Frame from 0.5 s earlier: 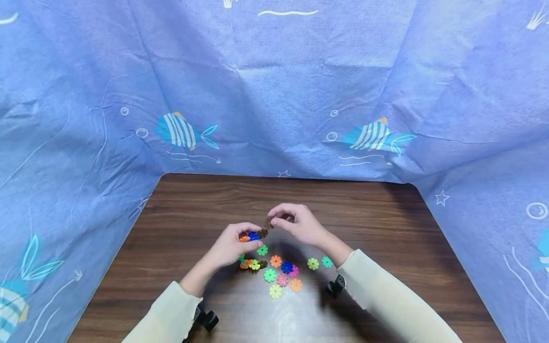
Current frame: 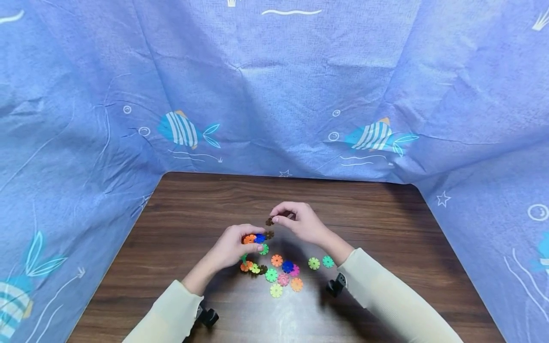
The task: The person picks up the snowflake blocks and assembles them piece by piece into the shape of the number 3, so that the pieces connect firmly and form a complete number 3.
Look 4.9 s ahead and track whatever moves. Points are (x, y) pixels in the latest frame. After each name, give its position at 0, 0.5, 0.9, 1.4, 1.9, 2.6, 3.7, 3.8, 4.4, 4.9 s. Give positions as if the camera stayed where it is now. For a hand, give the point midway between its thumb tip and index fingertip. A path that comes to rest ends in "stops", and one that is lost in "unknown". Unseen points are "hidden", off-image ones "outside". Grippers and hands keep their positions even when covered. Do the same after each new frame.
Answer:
brown snowflake block: (270, 221) (272, 226) (273, 229) (272, 231) (271, 233) (269, 234) (250, 226) (247, 225) stops
blue snowflake block: (287, 267) (287, 267) (287, 267) (287, 267) (287, 267) (287, 267) (287, 267) (287, 267) (290, 261) (270, 237)
left hand: (266, 241) (266, 240) (267, 239) (270, 242) (267, 243) (269, 245) (249, 236) (246, 236) stops
right hand: (272, 220) (273, 224) (274, 226) (272, 227) (272, 231) (268, 231) (289, 257) (289, 261) (291, 262) (272, 238)

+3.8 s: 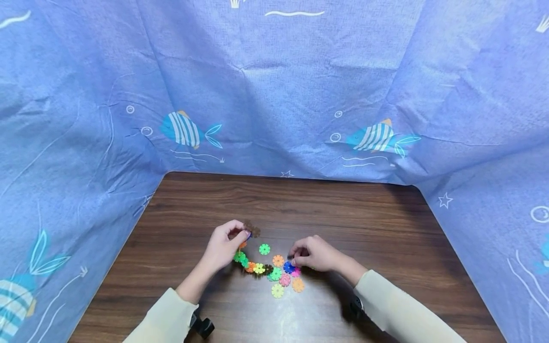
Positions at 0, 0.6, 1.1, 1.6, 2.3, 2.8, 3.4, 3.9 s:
multicolored snowflake block chain: (244, 260) (244, 260) (245, 258) (245, 261) (242, 260) (246, 260) (248, 249) (240, 255)
blue snowflake block: (289, 268) (292, 261) (272, 237) (267, 237) (265, 239) (269, 240) (267, 233) (263, 236)
right hand: (290, 262) (293, 262) (273, 238) (267, 237) (266, 238) (268, 239) (268, 233) (269, 238)

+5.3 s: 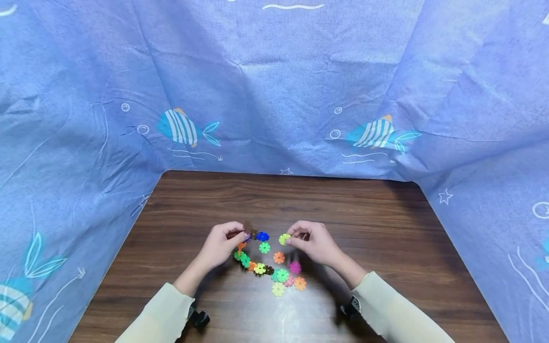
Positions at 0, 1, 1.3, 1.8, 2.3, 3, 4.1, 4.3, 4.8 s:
lime snowflake block: (285, 239) (277, 237) (279, 235) (278, 235) (272, 242) (268, 241) (274, 246) stops
teal green snowflake block: hidden hidden hidden hidden hidden (329, 258) (273, 217) (259, 215) (255, 220)
left hand: (247, 237) (253, 239) (254, 237) (252, 236) (248, 232) (245, 230) (258, 234) stops
right hand: (288, 242) (276, 239) (279, 237) (280, 237) (300, 247) (331, 263) (273, 217) (260, 213) (253, 218)

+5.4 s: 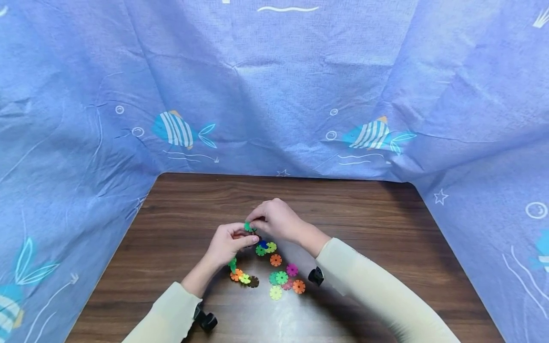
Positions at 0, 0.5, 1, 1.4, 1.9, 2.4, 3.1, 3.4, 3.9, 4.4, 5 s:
blue snowflake block: (263, 244) (262, 241) (258, 235) (255, 235) (255, 237) (254, 237) (254, 239) (254, 239) (255, 240) (257, 241) (257, 246)
lime snowflake block: (271, 247) (271, 243) (266, 236) (263, 237) (265, 239) (262, 239) (263, 241) (264, 241) (264, 242) (266, 244) (266, 249)
teal green snowflake block: (248, 227) (246, 224) (239, 221) (237, 219) (239, 220) (237, 219) (238, 221) (238, 222) (239, 223) (241, 223) (243, 226)
magenta snowflake block: (293, 271) (293, 271) (293, 271) (293, 271) (290, 265) (297, 263) (270, 217) (249, 210) (244, 211) (245, 213) (248, 218)
left hand: (257, 238) (253, 234) (242, 228) (237, 225) (238, 225) (236, 224) (237, 225) (236, 223) (237, 224) (239, 224) (241, 227)
right hand: (246, 226) (259, 222) (289, 253) (287, 267) (289, 269) (296, 267) (272, 219) (250, 210) (243, 212) (243, 213) (243, 218)

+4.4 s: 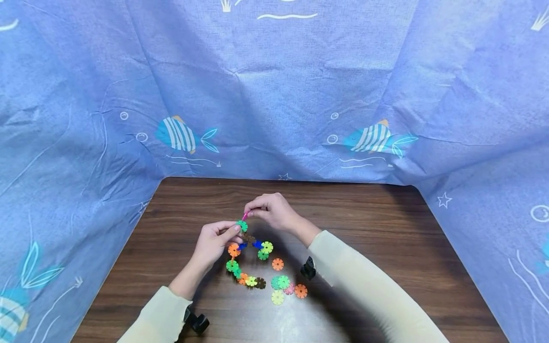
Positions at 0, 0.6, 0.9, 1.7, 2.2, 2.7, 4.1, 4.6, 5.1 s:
blue snowflake block: (258, 245) (259, 250) (258, 244) (255, 242) (257, 243) (260, 247) (264, 250) (265, 250) (264, 255)
lime snowflake block: (267, 248) (267, 252) (266, 245) (265, 242) (267, 244) (271, 249) (274, 252) (274, 252) (274, 258)
teal green snowflake block: (243, 227) (245, 230) (240, 229) (236, 227) (238, 229) (244, 230) (248, 233) stops
magenta snowflake block: (245, 216) (248, 221) (240, 219) (234, 218) (237, 219) (243, 221) (247, 226) stops
orange snowflake block: (278, 264) (278, 264) (278, 264) (278, 263) (284, 251) (264, 209) (248, 217) (246, 220) (251, 219)
right hand: (244, 217) (245, 221) (258, 215) (276, 265) (286, 251) (265, 209) (247, 214) (246, 217) (251, 216)

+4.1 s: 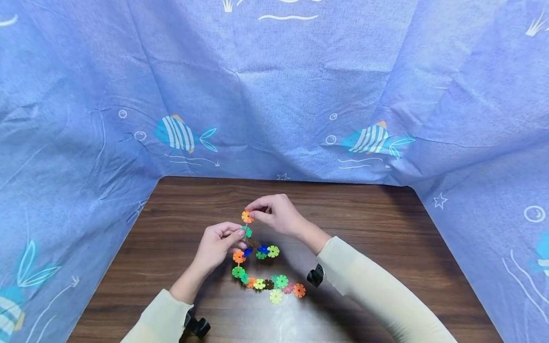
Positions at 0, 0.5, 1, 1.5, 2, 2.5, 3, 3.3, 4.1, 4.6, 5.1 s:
multicolored snowflake block chain: (239, 267) (239, 266) (238, 267) (237, 269) (239, 261) (239, 262) (237, 265) (233, 263) (225, 262) stops
brown snowflake block: (250, 243) (251, 243) (251, 245) (253, 247) (255, 239) (252, 239) (252, 243) (248, 240) (234, 239) (236, 239) (241, 243)
blue snowflake block: (263, 250) (264, 249) (263, 254) (263, 255) (267, 250) (265, 249) (264, 253) (261, 249) (248, 245) (248, 245) (252, 251)
lime snowflake block: (273, 252) (273, 251) (274, 258) (273, 259) (277, 253) (274, 252) (274, 257) (271, 252) (258, 247) (257, 246) (262, 254)
teal green snowflake block: (247, 232) (248, 233) (250, 235) (250, 236) (252, 229) (249, 228) (249, 231) (245, 229) (231, 230) (232, 228) (239, 231)
magenta snowflake block: (246, 226) (246, 228) (250, 226) (251, 229) (251, 220) (248, 220) (248, 224) (244, 222) (229, 224) (231, 223) (239, 226)
orange snowflake block: (248, 216) (245, 219) (250, 218) (252, 220) (256, 211) (251, 210) (251, 213) (247, 211) (231, 213) (233, 213) (242, 216)
green snowflake block: (261, 254) (261, 254) (261, 254) (261, 254) (261, 254) (261, 254) (261, 254) (261, 254) (261, 254) (269, 251) (267, 215)
left hand: (245, 233) (244, 233) (246, 234) (247, 235) (248, 227) (245, 227) (246, 229) (241, 228) (226, 225) (228, 225) (234, 224)
right hand: (247, 213) (245, 216) (250, 215) (252, 218) (257, 208) (253, 210) (253, 212) (263, 209) (262, 252) (270, 252) (269, 216)

